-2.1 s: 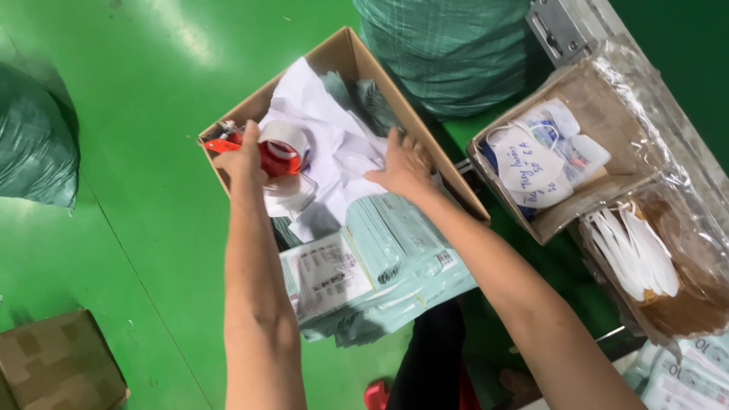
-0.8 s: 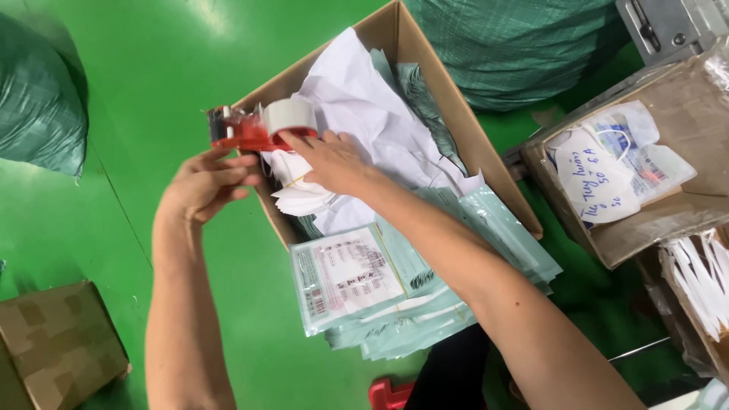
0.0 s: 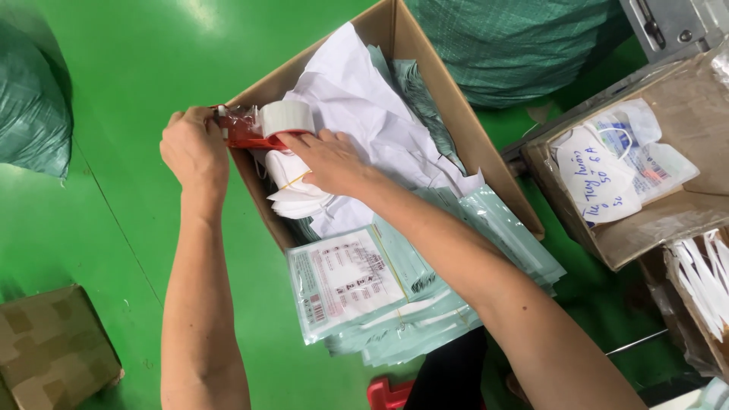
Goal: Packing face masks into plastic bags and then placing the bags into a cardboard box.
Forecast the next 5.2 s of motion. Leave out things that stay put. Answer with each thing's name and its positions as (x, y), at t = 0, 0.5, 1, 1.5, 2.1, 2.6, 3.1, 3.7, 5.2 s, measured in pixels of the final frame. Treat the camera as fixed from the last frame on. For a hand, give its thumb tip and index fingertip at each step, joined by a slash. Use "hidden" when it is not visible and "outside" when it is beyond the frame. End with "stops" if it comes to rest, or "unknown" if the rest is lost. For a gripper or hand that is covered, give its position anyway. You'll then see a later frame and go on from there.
red tape dispenser with tape roll: (263, 126) (262, 126) (301, 101) (459, 350) outside outside outside outside outside
left hand: (207, 121)/(207, 115) (214, 122)/(213, 121) (237, 119)/(226, 116) (372, 393)/(360, 401) outside outside outside outside outside
right hand: (306, 181)/(279, 130) (289, 135)/(286, 112) (317, 156)/(325, 105) (438, 264)/(484, 245) (518, 379)/outside outside outside outside outside

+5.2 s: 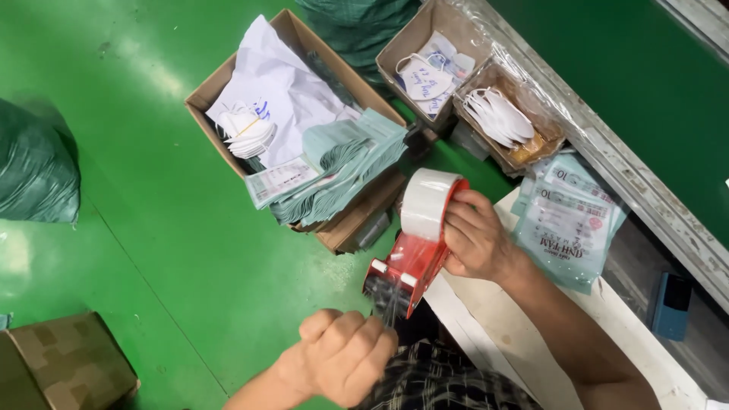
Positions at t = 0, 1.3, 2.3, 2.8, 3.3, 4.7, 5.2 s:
red tape dispenser with tape roll: (417, 245) (416, 242) (233, 42) (225, 80) stops
strip of clear tape: (388, 313) (324, 339) (329, 252) (287, 241) (309, 243) hidden hidden
left hand: (386, 339)/(386, 329) (279, 403)/(294, 402) (315, 277)/(307, 280) (279, 241)/(274, 238) (279, 228)/(275, 227) (293, 126)/(304, 101) (361, 120)/(369, 119)
right hand: (443, 233)/(439, 217) (439, 242)/(439, 225) (244, 73)/(247, 46) (325, 255)/(326, 257) (318, 276)/(333, 249) (388, 191)/(386, 198) (382, 73)/(378, 72)

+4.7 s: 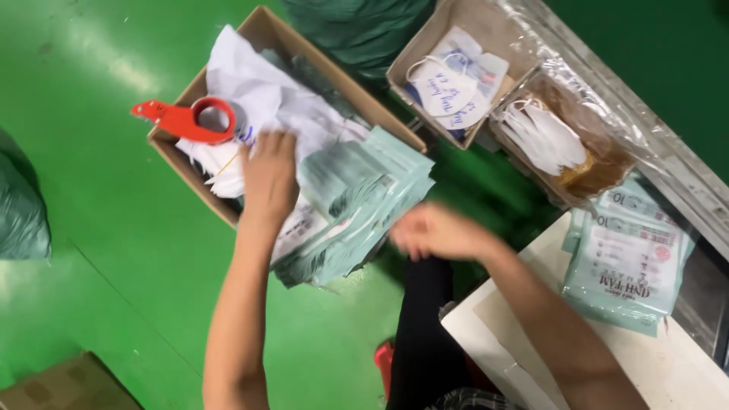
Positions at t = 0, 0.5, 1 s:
left hand: (283, 166)/(293, 135) (354, 127)/(362, 124) (355, 134)/(356, 133)
right hand: (400, 239)/(396, 244) (393, 114)/(387, 109) (465, 194)/(456, 183)

